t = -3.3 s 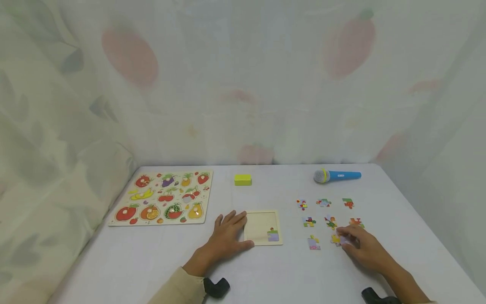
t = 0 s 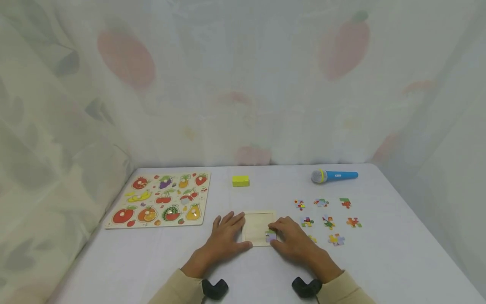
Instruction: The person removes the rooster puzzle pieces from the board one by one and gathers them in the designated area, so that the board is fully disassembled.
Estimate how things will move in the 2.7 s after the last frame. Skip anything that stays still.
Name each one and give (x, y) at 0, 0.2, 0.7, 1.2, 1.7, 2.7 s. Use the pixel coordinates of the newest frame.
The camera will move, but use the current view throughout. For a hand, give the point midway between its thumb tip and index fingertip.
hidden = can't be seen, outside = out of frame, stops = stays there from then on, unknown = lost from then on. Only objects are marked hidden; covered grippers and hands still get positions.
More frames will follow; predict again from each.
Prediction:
purple and green jigsaw piece: (270, 236) (270, 236) (284, 229) (316, 227) (343, 227) (365, 240)
right hand: (264, 236) (264, 235) (279, 230) (313, 227) (340, 228) (363, 241)

